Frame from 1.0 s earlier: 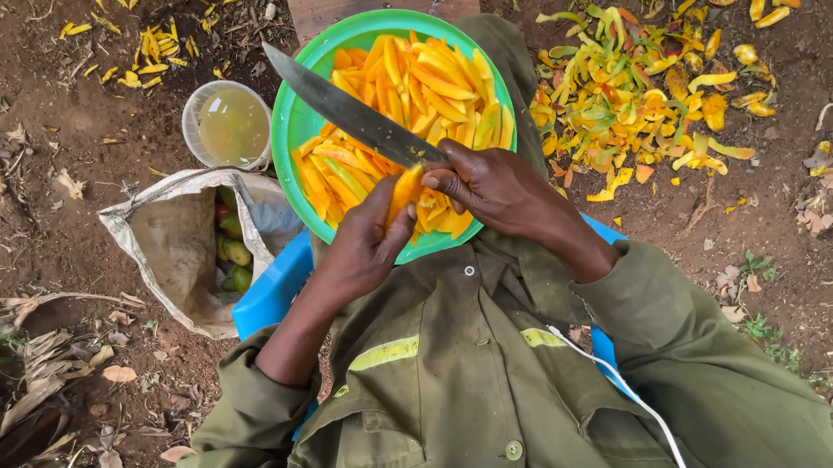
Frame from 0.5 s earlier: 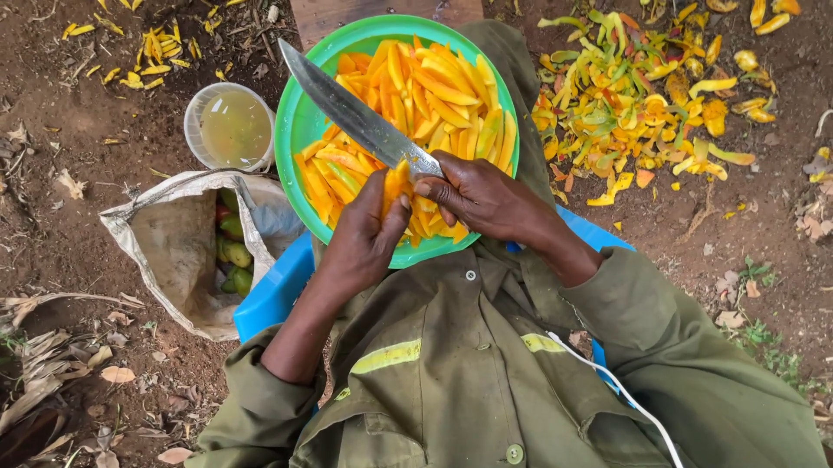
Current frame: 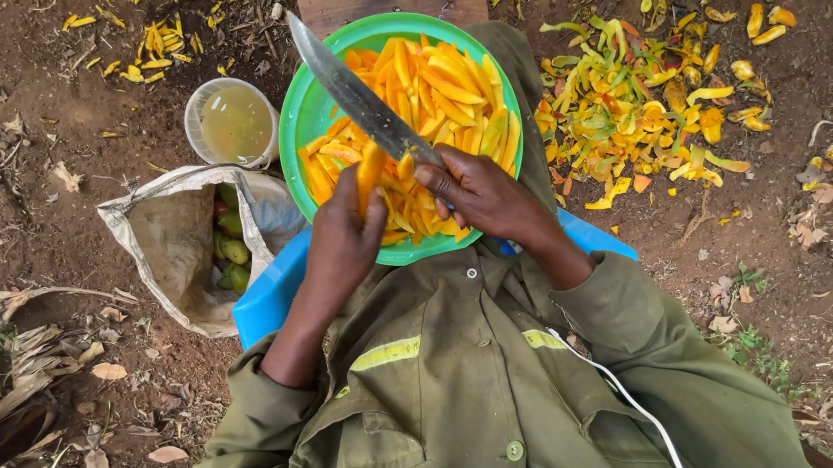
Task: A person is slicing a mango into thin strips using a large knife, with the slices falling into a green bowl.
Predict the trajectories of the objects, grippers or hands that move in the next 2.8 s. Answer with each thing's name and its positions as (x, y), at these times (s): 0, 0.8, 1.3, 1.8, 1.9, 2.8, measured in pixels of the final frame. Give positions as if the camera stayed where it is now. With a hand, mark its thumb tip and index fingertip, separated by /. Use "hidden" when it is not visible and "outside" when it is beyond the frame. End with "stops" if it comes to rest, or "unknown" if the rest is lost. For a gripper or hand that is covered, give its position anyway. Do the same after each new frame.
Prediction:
large knife with blue handle: (384, 126) (407, 123) (429, 114) (454, 100) stops
peeled mango piece: (371, 175) (336, 171) (398, 183) (400, 157) (401, 157) (380, 183)
left hand: (380, 195)/(372, 170) (343, 186)/(354, 165) (406, 205)/(391, 178) (377, 174)/(374, 154) (373, 172)/(372, 154) (355, 204)/(349, 185)
right hand: (418, 170)/(427, 193) (406, 177)/(415, 161) (427, 173)/(422, 147) (442, 160)/(444, 138) (441, 163)/(444, 142) (442, 171)/(443, 145)

